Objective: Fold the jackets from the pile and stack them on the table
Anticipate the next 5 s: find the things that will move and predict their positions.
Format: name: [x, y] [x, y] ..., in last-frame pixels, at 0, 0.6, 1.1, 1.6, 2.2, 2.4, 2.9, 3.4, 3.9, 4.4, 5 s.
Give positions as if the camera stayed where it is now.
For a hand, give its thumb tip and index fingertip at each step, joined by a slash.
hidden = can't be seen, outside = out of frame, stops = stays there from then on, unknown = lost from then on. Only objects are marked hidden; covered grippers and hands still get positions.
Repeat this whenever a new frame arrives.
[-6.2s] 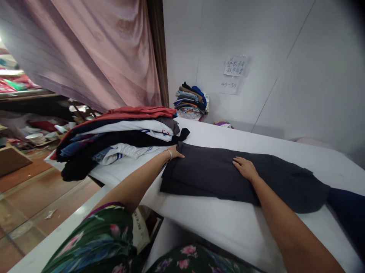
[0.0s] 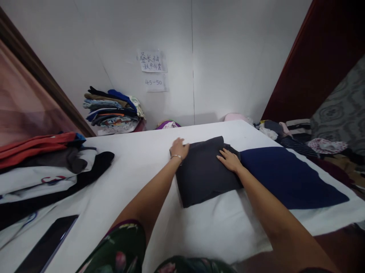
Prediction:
dark gray long-sleeved top: [206, 171] [188, 177] [178, 189] [177, 192] [173, 193] [170, 195] [176, 190] stops
left hand: [191, 145]/[189, 144] [162, 154]/[159, 152] [144, 165]/[140, 160] [146, 159]/[147, 163] [142, 158]/[144, 161] [142, 159]/[143, 161] [147, 157]/[148, 161] [147, 159]/[149, 162] [150, 159]/[150, 161] [149, 160]/[151, 160] [163, 170]/[159, 163]
right hand: [217, 156]/[219, 151] [203, 162]/[206, 154] [187, 153]/[191, 147] [187, 151]/[189, 150] [188, 153]/[189, 148] [187, 157]/[189, 155] [187, 144]/[192, 145] [189, 151]/[195, 149] [190, 153]/[194, 156] [195, 155]/[196, 160] [175, 160]/[181, 155]

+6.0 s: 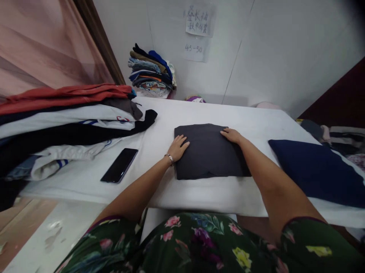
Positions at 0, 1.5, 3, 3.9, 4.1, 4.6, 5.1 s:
left hand: [188, 143]/[186, 138] [184, 175]/[193, 163] [179, 129]/[177, 126] [181, 126]/[178, 128] [197, 131]/[195, 125] unknown
right hand: [221, 132]/[222, 131] [244, 171]/[236, 156] [214, 140]/[216, 134] [214, 140]/[216, 135] [214, 140]/[215, 135] [214, 129]/[217, 128] [232, 129]/[231, 130]

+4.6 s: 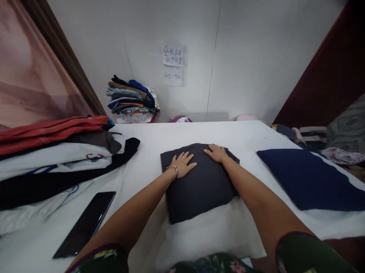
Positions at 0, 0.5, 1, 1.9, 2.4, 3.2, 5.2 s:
dark gray long-sleeved top: [198, 180] [201, 177] [201, 178] [201, 177] [202, 177] [216, 183] [216, 184]
right hand: [204, 150]/[207, 147] [222, 147]/[221, 148] [251, 184]/[247, 177] [242, 171]/[245, 165] [233, 169]/[238, 159] [231, 158]/[230, 148] [211, 170]/[208, 161]

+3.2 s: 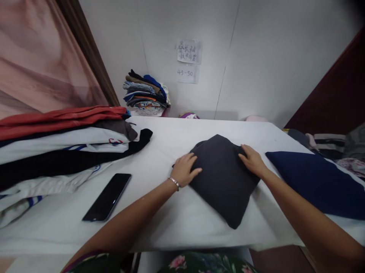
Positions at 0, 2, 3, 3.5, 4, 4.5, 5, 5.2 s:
dark gray long-sleeved top: [222, 176] [221, 177] [218, 174] [217, 167] stops
left hand: [201, 171]/[198, 160] [209, 143]/[205, 147] [207, 144]/[201, 150] unknown
right hand: [239, 155]/[239, 145] [218, 163]/[216, 155] [261, 175]/[261, 172] [245, 152]/[244, 150] [248, 157]/[246, 162] [240, 153]/[240, 154] stops

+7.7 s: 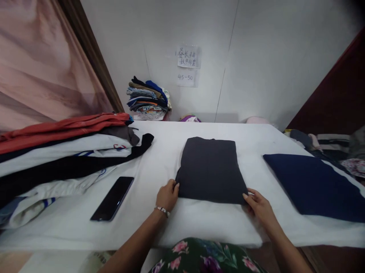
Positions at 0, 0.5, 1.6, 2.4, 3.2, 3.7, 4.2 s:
left hand: [177, 185]/[176, 188] [187, 161]/[185, 164] [202, 155]/[194, 148] [203, 154]/[194, 147] [193, 158]/[189, 152] [192, 158]/[188, 152] unknown
right hand: [244, 195]/[245, 191] [233, 153]/[237, 151] [205, 147]/[205, 142] [229, 158]/[231, 152] [240, 159]/[239, 157] [227, 146]/[227, 144] [226, 145]/[226, 144]

